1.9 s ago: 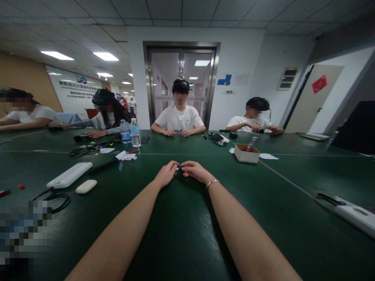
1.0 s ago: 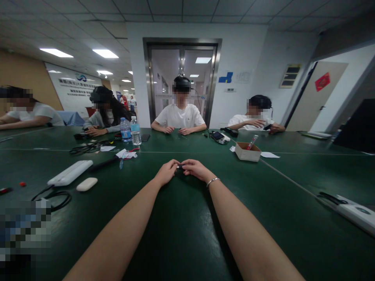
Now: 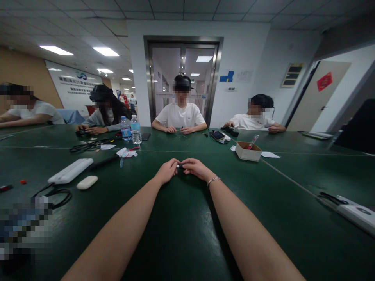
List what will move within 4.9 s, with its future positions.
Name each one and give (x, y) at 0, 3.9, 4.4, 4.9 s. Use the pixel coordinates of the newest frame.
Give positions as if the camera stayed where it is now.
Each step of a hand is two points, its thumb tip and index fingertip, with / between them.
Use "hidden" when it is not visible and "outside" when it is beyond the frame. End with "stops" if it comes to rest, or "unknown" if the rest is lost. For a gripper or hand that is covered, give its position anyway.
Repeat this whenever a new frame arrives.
small black USB flash drive: (180, 165) (187, 171) (185, 172) (184, 170)
left hand: (177, 163)/(181, 165) (191, 171)/(190, 172) (189, 175)/(187, 173) (188, 172)/(187, 171)

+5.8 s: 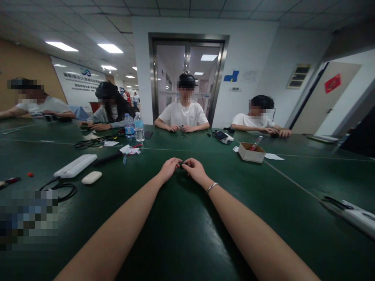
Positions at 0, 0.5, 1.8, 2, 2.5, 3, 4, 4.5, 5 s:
left hand: (177, 161)/(181, 162) (181, 165)/(182, 162) (182, 165)/(180, 165) (180, 164)/(180, 165) (178, 161)/(177, 165) (177, 160)/(175, 167) (181, 162)/(184, 162) (180, 161)/(181, 159) (179, 161)/(180, 159)
right hand: (183, 165)/(184, 165) (180, 165)/(182, 165) (183, 165)/(183, 164) (182, 167)/(182, 165) (179, 172)/(178, 164) (180, 173)/(176, 166) (185, 160)/(184, 163) stops

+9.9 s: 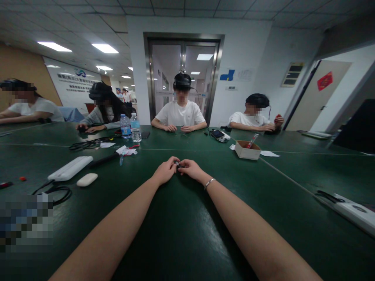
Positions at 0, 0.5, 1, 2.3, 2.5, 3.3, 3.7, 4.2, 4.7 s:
left hand: (177, 165)/(179, 162) (175, 161)/(174, 167) (174, 160)/(174, 156) (174, 162)/(176, 159) (174, 164)/(177, 159) stops

